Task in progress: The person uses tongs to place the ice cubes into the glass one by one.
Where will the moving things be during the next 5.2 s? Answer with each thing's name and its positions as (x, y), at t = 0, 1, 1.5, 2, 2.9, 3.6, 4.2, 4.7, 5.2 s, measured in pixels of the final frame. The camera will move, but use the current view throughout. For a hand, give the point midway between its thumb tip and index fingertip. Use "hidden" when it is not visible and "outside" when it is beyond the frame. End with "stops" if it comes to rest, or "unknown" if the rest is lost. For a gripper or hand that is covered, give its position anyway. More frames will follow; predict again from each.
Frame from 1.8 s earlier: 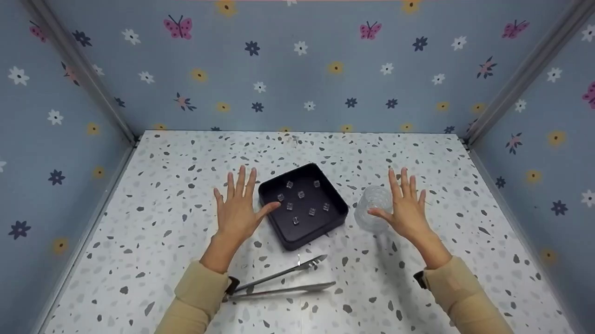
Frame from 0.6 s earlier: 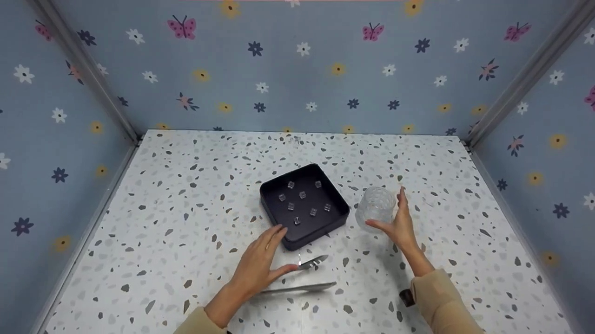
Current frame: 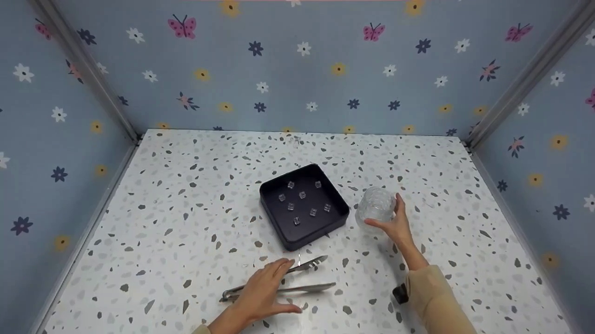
metal tongs: (282, 283) (281, 283) (280, 283) (279, 279) (269, 253) (269, 238) (270, 233) stops
clear textured glass: (376, 209) (375, 210) (375, 211) (375, 217) (368, 229) (362, 239) (355, 248) stops
left hand: (291, 280) (288, 275) (288, 275) (288, 272) (277, 241) (279, 222) (279, 217) (278, 221) (277, 224)
right hand: (376, 202) (370, 201) (369, 203) (367, 209) (362, 223) (356, 233) (348, 242) stops

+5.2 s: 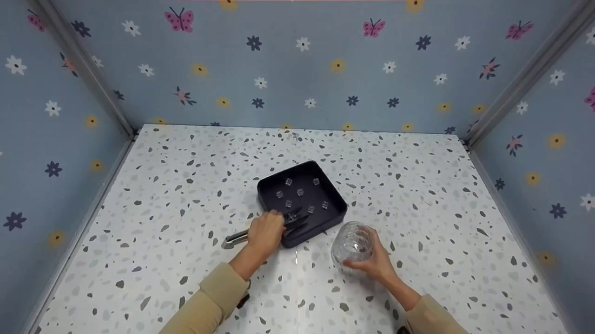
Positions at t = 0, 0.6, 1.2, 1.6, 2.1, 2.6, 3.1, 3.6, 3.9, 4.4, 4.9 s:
metal tongs: (269, 229) (269, 228) (267, 229) (268, 229) (273, 231) (287, 235) (302, 241) (311, 246) (313, 246) (312, 244) (305, 238)
left hand: (275, 221) (275, 222) (274, 222) (277, 220) (285, 217) (299, 222) (313, 228) (322, 233) (325, 233) (323, 230) (317, 223)

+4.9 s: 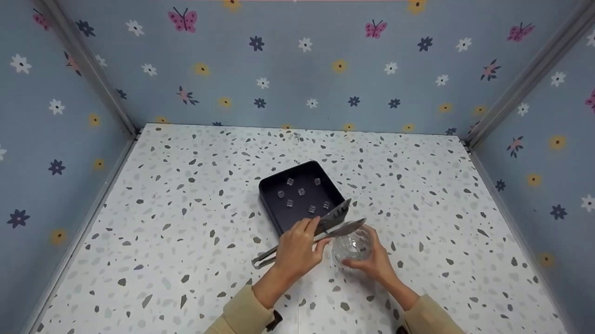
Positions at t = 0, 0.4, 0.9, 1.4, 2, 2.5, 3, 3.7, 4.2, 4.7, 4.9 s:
metal tongs: (307, 238) (299, 232) (290, 228) (285, 224) stops
left hand: (318, 223) (310, 218) (301, 214) (295, 210) (292, 207) (295, 208) (295, 211) stops

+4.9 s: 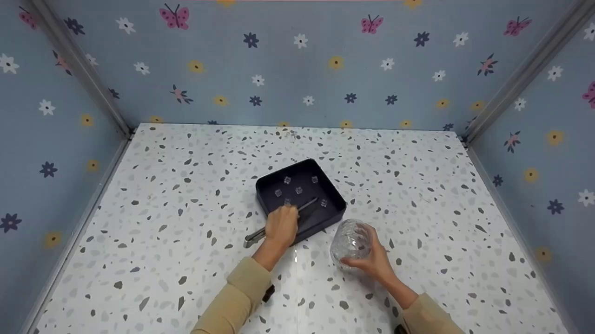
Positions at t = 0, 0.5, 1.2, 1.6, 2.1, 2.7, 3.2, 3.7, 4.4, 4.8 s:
metal tongs: (283, 220) (282, 219) (289, 221) (296, 226) (309, 230) (318, 232) (317, 230) (309, 227) (297, 221) (286, 219)
left hand: (289, 211) (291, 210) (300, 208) (308, 212) (319, 218) (329, 221) (328, 219) (321, 213) (306, 207) (296, 204)

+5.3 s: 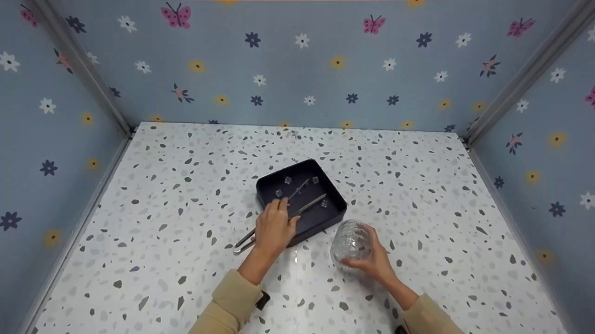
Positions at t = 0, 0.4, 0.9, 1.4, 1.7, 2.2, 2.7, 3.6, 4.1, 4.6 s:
left hand: (286, 202) (279, 202) (277, 202) (275, 202) (274, 202) (273, 207) (271, 208) (270, 209) (275, 208) (282, 206)

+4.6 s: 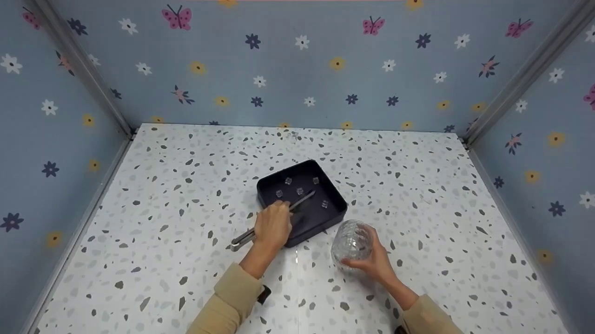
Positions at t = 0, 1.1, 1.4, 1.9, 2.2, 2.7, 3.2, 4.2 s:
metal tongs: (273, 220) (300, 230) (307, 233) (315, 238) (317, 238) (318, 235) (312, 231) (301, 221)
left hand: (282, 207) (310, 218) (317, 222) (325, 226) (327, 226) (329, 221) (324, 217) (309, 206)

